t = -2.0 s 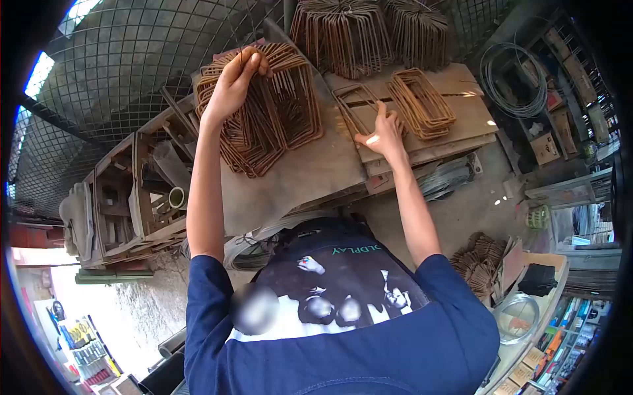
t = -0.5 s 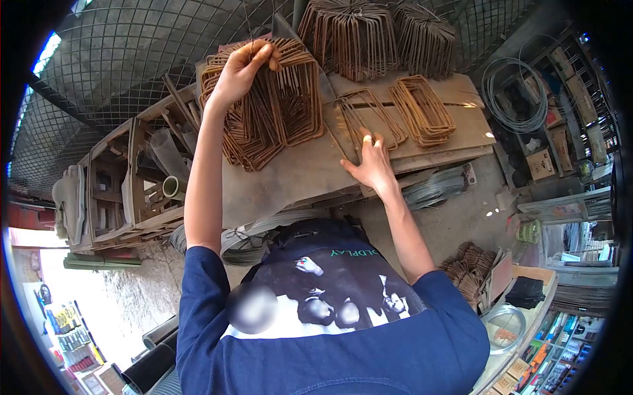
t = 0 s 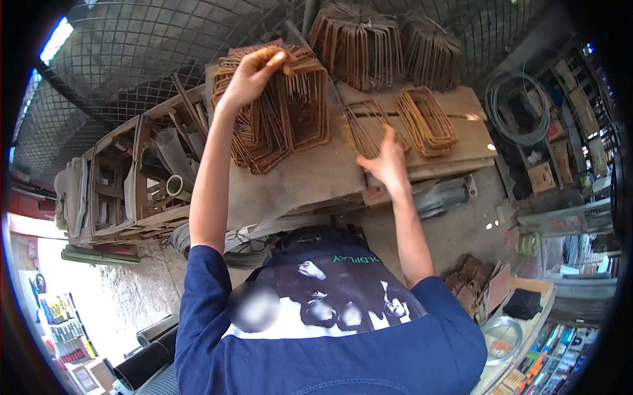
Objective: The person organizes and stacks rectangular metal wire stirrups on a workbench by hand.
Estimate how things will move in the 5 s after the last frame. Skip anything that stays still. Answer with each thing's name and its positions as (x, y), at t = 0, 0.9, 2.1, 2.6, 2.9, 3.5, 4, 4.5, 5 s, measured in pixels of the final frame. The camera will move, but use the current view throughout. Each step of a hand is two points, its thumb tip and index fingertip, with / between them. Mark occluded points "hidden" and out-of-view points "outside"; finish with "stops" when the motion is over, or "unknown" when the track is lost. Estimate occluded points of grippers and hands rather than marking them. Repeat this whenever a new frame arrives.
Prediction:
rusty rectangular wire stirrup: (364, 136) (329, 72) (294, 85) (297, 98) (299, 97) hidden hidden hidden hidden
thin tie wire: (258, 36) (248, 30) (269, 21) hidden hidden hidden hidden hidden (270, 61)
left hand: (284, 57)/(293, 60) (261, 41)/(286, 39) (251, 30)/(280, 44) (272, 27)/(271, 61) (275, 32)/(273, 66) (300, 54)/(293, 77) (289, 62)/(267, 37) (269, 82)/(264, 67) (280, 74)/(282, 65)
right hand: (359, 159)/(388, 127) (333, 113)/(366, 71) (269, 27)/(271, 32) (275, 94)/(310, 59) (271, 99)/(301, 60) (277, 97)/(281, 69) (266, 79)/(260, 75) (254, 65)/(256, 65) (306, 87)/(330, 59)

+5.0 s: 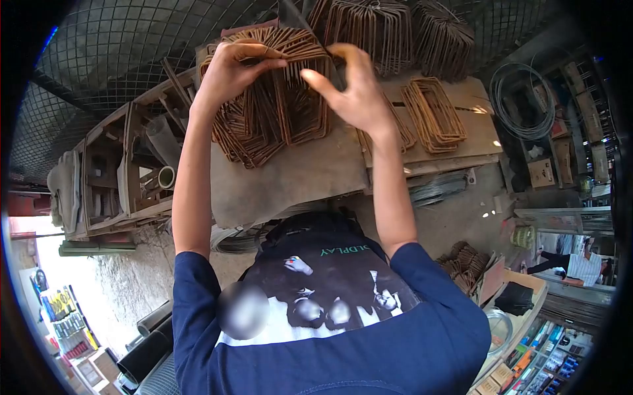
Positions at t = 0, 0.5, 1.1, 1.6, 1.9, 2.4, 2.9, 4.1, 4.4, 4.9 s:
rusty rectangular wire stirrup: hidden (374, 123) (399, 95) (345, 14) (314, 81) (307, 99) (307, 104) (301, 104) (303, 98) hidden
thin tie wire: (265, 47) (263, 46) (263, 37) (262, 30) (262, 25) (263, 28) (264, 26) (249, 30) (252, 30) (247, 34)
left hand: (277, 62)/(279, 52) (278, 64)/(278, 56) (281, 67)/(280, 60) (283, 67)/(279, 62) (283, 65)/(279, 44) (275, 74)/(280, 65) (280, 62)/(279, 55) (274, 60)/(276, 54) (278, 55)/(279, 47) (274, 55)/(274, 47)
right hand: (307, 79)/(336, 47) (361, 136)/(390, 109) (392, 117)/(422, 94) (350, 44)/outside (312, 118)/(346, 70) (303, 128)/(338, 83) (295, 133)/(331, 102) (275, 146)/(333, 104) (274, 133)/(331, 97) (334, 115)/(376, 90)

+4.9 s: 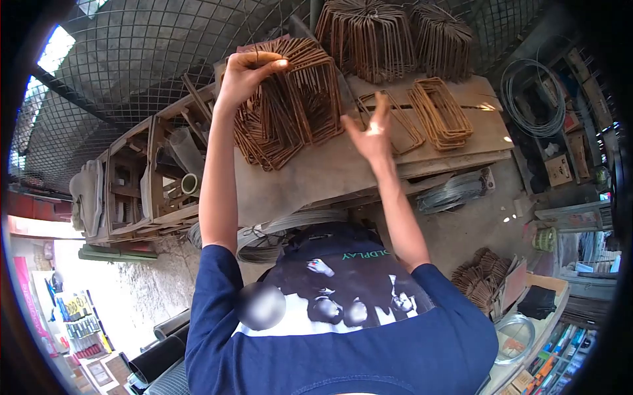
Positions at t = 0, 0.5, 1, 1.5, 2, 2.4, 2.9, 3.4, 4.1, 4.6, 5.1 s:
rusty rectangular wire stirrup: (394, 123) (386, 119) (389, 116) (380, 105) (379, 132) (376, 129) (371, 3) (316, 74) (317, 86) (316, 95) (315, 101)
thin tie wire: (257, 47) (255, 48) (255, 47) (254, 46) (254, 49) (253, 49) (263, 40) (261, 31) hidden hidden (259, 32)
left hand: (282, 64)/(282, 58) (281, 67)/(284, 62) (282, 67)/(284, 63) (281, 69)/(283, 64) (281, 69)/(283, 64) (280, 68)/(284, 64) (289, 70)/(291, 65) (291, 63)/(289, 32) (299, 65)/(301, 47) (304, 64)/(304, 59) (285, 47)/(290, 46)
right hand: (342, 117)/(379, 92) (375, 140)/(407, 108) (392, 127)/(409, 105) (414, 114)/(414, 98) (365, 159)/(393, 124) (370, 153)/(396, 122) (369, 34)/(411, 5) (311, 101)/(351, 66) (309, 112)/(345, 77) (306, 115)/(343, 82) (305, 126)/(341, 100)

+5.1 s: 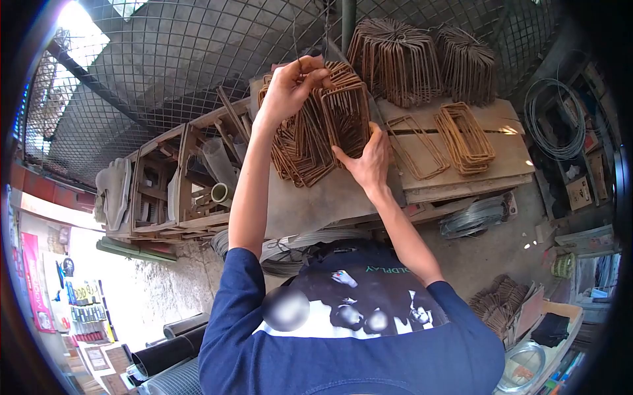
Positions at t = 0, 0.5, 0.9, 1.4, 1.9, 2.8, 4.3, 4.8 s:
rusty rectangular wire stirrup: (417, 147) (413, 145) (413, 147) (411, 148) (433, 95) (348, 102) hidden hidden
rusty rectangular wire stirrup: hidden hidden hidden hidden (415, 149) hidden (414, 146) (402, 52)
left hand: (321, 70)/(326, 70) (321, 71)/(325, 74) (323, 72)/(327, 74) (326, 75)/(328, 78) (326, 79)/(327, 78) (328, 74)/(314, 47) (325, 72)/(328, 74) (336, 76)/(338, 80)
right hand: (337, 147)/(371, 123) (403, 160)/(429, 133) (405, 166)/(431, 135) (407, 164)/(432, 133) (429, 122)/(455, 102) (354, 138)/(386, 87) (412, 161)/(436, 133) (401, 79)/(434, 43)

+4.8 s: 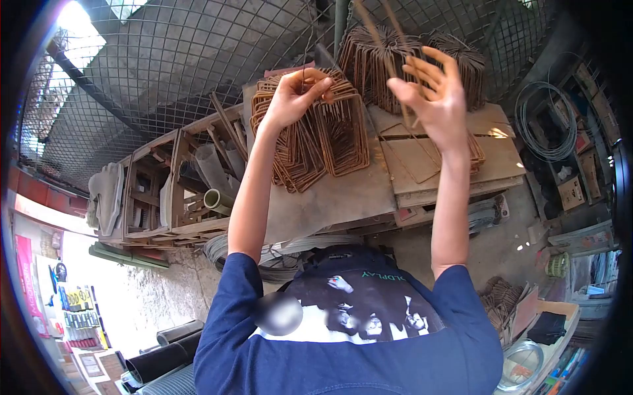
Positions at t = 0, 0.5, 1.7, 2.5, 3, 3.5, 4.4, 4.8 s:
rusty rectangular wire stirrup: (394, 59) (354, 114) hidden hidden hidden hidden hidden hidden
rusty rectangular wire stirrup: (409, 153) (409, 153) (406, 154) (412, 73) (352, 122) (347, 145) hidden hidden
thin tie wire: (303, 63) (307, 55) (301, 68) (307, 71) (282, 59) (275, 63) (297, 60) hidden
left hand: (329, 82)/(331, 86) (329, 82)/(323, 59) (324, 81)/(330, 82) (334, 89)/(335, 88) (290, 62)/(322, 63) (284, 64)/(305, 97) (291, 57)/(314, 88) (328, 80)/(327, 82)
right hand: (393, 85)/(425, 49) (353, 145)/(388, 104) (402, 167)/(427, 141) (415, 106)/(440, 77) (352, 161)/(390, 127) (325, 117)/(332, 97) (318, 66)/(300, 65) (320, 65)/(299, 74)

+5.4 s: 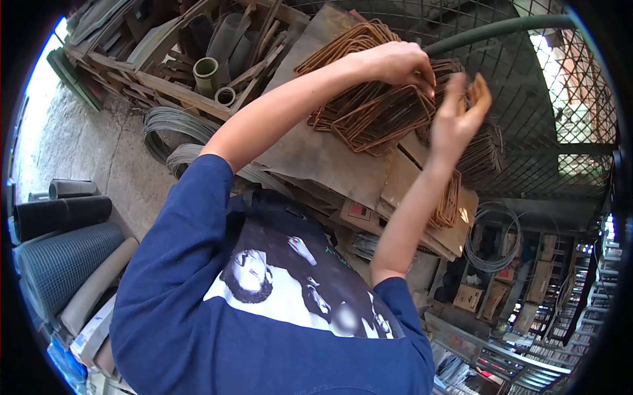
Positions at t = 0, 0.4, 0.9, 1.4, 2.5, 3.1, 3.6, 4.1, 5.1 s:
rusty rectangular wire stirrup: hidden hidden hidden hidden hidden (469, 209) (445, 196) (494, 176) (421, 128)
large fanned bundle of rusty stirrups: (364, 89) (367, 85) (368, 85) (369, 93) (372, 93) stops
left hand: (428, 95)/(430, 86) (436, 93)/(435, 83) (437, 87)/(442, 83) (438, 88)/(440, 81) (437, 87)/(436, 77) (428, 84)/(427, 74) (435, 94)/(429, 84) (436, 95)/(431, 89) (447, 64)/(443, 79)
right hand: (457, 76)/(476, 79) (356, 119)/(422, 120) (362, 121)/(422, 122) (297, 124)/(343, 103) (351, 92)/(392, 84) (422, 146)/(446, 145) (436, 191)/(462, 196) (483, 181)/(496, 190) (389, 132)/(426, 141)

